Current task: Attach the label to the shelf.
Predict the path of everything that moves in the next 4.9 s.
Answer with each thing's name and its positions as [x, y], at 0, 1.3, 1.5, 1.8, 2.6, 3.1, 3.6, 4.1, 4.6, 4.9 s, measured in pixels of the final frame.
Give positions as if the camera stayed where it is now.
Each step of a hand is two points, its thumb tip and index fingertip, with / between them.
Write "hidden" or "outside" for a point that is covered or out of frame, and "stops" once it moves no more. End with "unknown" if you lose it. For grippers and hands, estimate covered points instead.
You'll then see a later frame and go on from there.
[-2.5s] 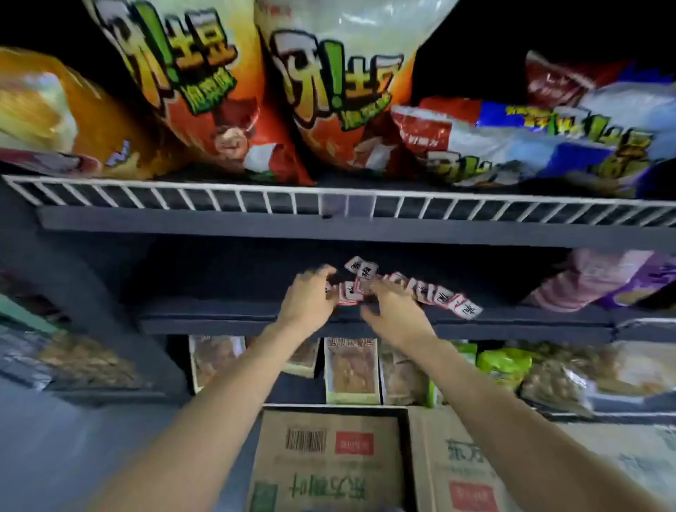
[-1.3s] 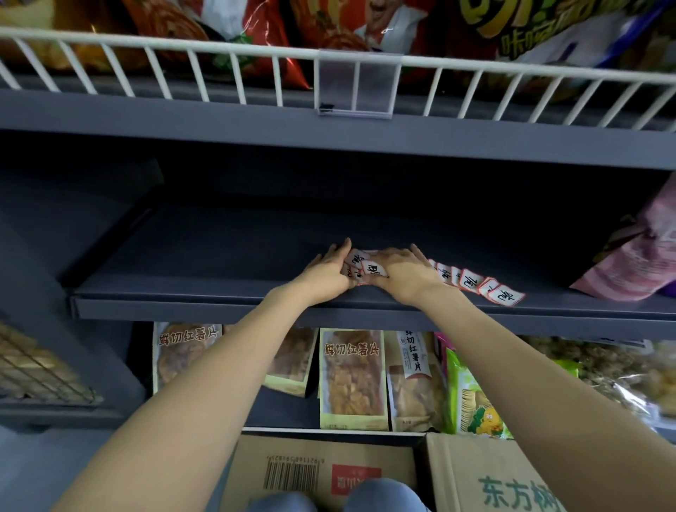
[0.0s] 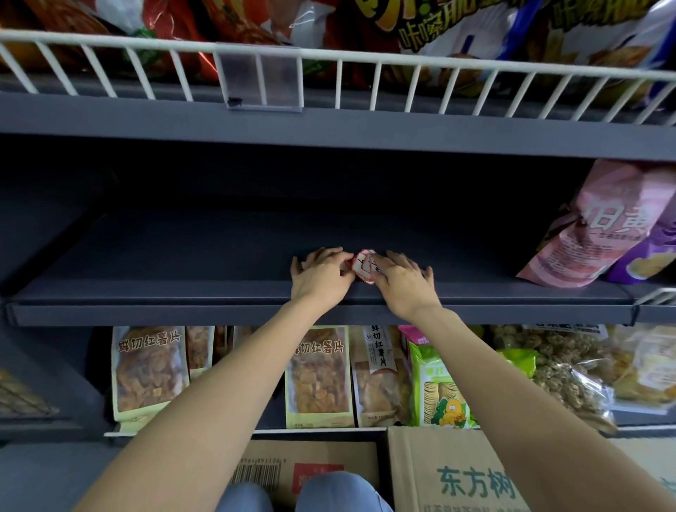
stack of red-bordered price labels: [364, 266] [336, 273] [332, 272] [331, 270] [328, 256] [261, 248] outside hidden hidden hidden
price label marked 8: hidden hidden hidden hidden [332, 253] [265, 244] outside hidden hidden hidden
left hand: [352, 266]/[352, 248] [301, 266]/[303, 239] [315, 268]/[314, 243] [322, 275]/[316, 246] [322, 262]/[322, 231] [258, 244]/[269, 238] outside unknown
right hand: [377, 270]/[373, 249] [365, 264]/[367, 244] [349, 277]/[345, 253] [346, 269]/[334, 262] [339, 254]/[337, 246] [268, 241]/[274, 225] outside unknown

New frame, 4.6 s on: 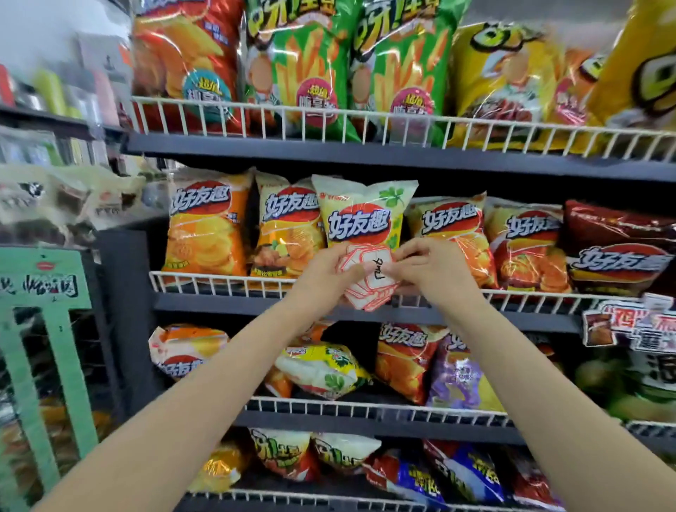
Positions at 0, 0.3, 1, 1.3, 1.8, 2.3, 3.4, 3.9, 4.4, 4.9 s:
stack of red-bordered price labels: [368, 277] [376, 209] [405, 156] [406, 153] [410, 152] [408, 158] [392, 168] [392, 165] [386, 159] [418, 170]
price label marked 8: [378, 268] [399, 193] [443, 104] [431, 103] [430, 107] [426, 106] [415, 130] [414, 129] [412, 130] [417, 122]
price label marked 8: hidden hidden [415, 147] [414, 146] [418, 143] [418, 148] [403, 163] [403, 159] [397, 151] [434, 157]
left hand: [373, 262]/[377, 257] [388, 193]/[387, 192] [409, 138]/[392, 113] [406, 136]/[391, 123] [411, 134]/[397, 123] [414, 143]/[402, 119] [399, 153]/[400, 119] [399, 151]/[397, 115] [392, 141]/[388, 110] [427, 152]/[429, 147]
right hand: [380, 266]/[389, 262] [405, 188]/[396, 192] [453, 93]/[445, 92] [437, 92]/[434, 94] [435, 94]/[436, 97] [430, 93]/[432, 91] [428, 105]/[418, 104] [426, 108]/[416, 105] [430, 140]/[422, 121] [434, 152]/[446, 157]

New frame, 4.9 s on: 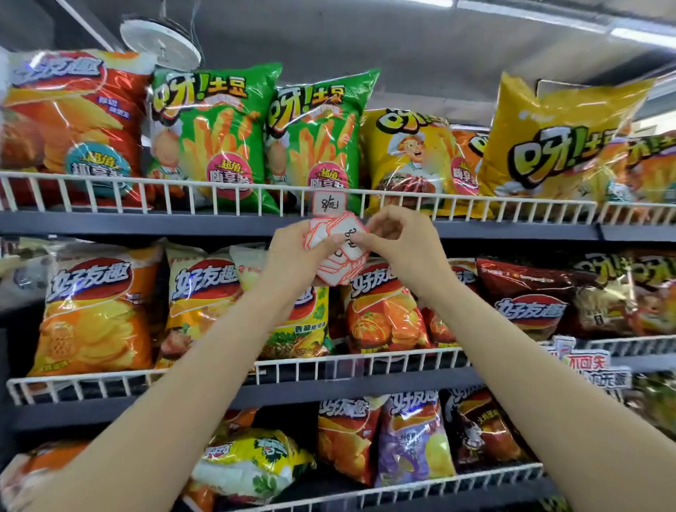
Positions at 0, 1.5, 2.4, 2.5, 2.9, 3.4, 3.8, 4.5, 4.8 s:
stack of red-bordered price labels: [336, 249] outside outside outside outside outside outside stops
price label marked 8: [350, 236] outside outside outside outside outside outside outside outside
left hand: [342, 232]/[344, 227] outside outside outside outside outside outside stops
right hand: [349, 232]/[361, 236] outside outside outside outside outside outside outside outside

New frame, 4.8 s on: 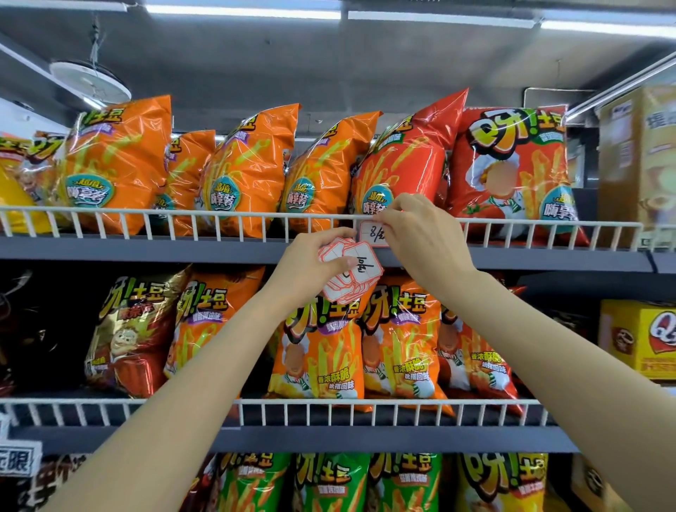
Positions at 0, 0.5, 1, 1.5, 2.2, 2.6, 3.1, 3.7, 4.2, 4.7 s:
stack of red-bordered price labels: [352, 270] [351, 269] [376, 262] [614, 289] outside outside outside outside stops
price label marked 10: [363, 264] [364, 263] [386, 251] [605, 274] outside outside outside outside outside outside
left hand: [355, 255]/[357, 226] [355, 253]/[353, 223] [377, 244]/[370, 236] [620, 273]/[609, 260] outside outside outside outside outside outside
right hand: [390, 234]/[387, 223] [381, 213]/[376, 203] [400, 229]/[395, 238] [641, 268]/[639, 279] outside outside outside outside outside outside

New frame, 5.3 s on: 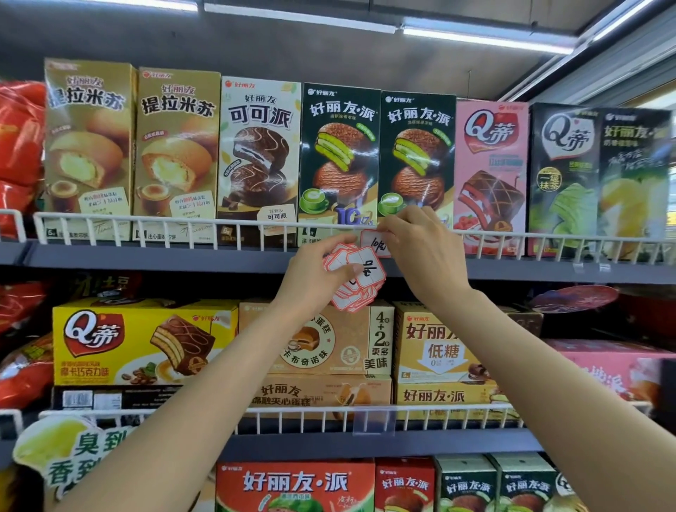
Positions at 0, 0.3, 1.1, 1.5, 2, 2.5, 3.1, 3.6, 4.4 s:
stack of red-bordered price labels: [356, 277] [356, 277] [363, 276] [357, 273] [371, 405] [356, 450] [364, 462] [353, 469] [354, 471]
price label marked 9: [367, 268] [367, 268] [375, 265] [371, 260] [392, 395] [391, 412] [383, 412] [382, 427] [377, 429]
price label marked 7: hidden hidden hidden hidden hidden [357, 437] [365, 447] [354, 456] [353, 455]
left hand: [360, 264]/[357, 232] [362, 264]/[357, 232] [367, 263]/[353, 233] [358, 258]/[354, 249] [378, 386]/[374, 375] [364, 432]/[354, 433] [375, 444]/[356, 423] [364, 456]/[353, 419] [367, 450]/[353, 411]
right hand: [392, 248]/[389, 236] [385, 236]/[383, 231] [395, 229]/[372, 211] [386, 241]/[374, 223] [385, 378]/[385, 379] [389, 392]/[383, 389] [394, 394]/[386, 393] [414, 429]/[389, 403] [409, 439]/[388, 414]

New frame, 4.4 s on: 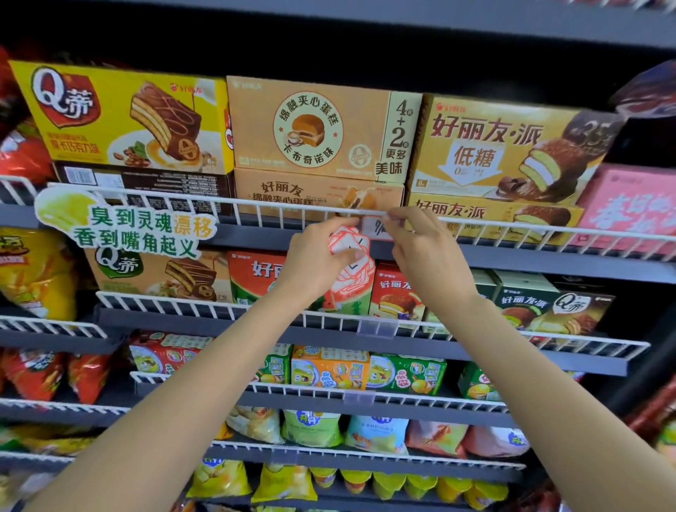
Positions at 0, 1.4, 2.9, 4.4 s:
stack of red-bordered price labels: [350, 264] [146, 254] outside outside
price label marked 9: [377, 228] [321, 224] hidden hidden
price label marked 7: [351, 251] [153, 246] outside outside
left hand: [364, 247]/[356, 214] [154, 230]/[158, 227] outside outside
right hand: [411, 247]/[394, 223] [150, 243]/[168, 245] outside outside

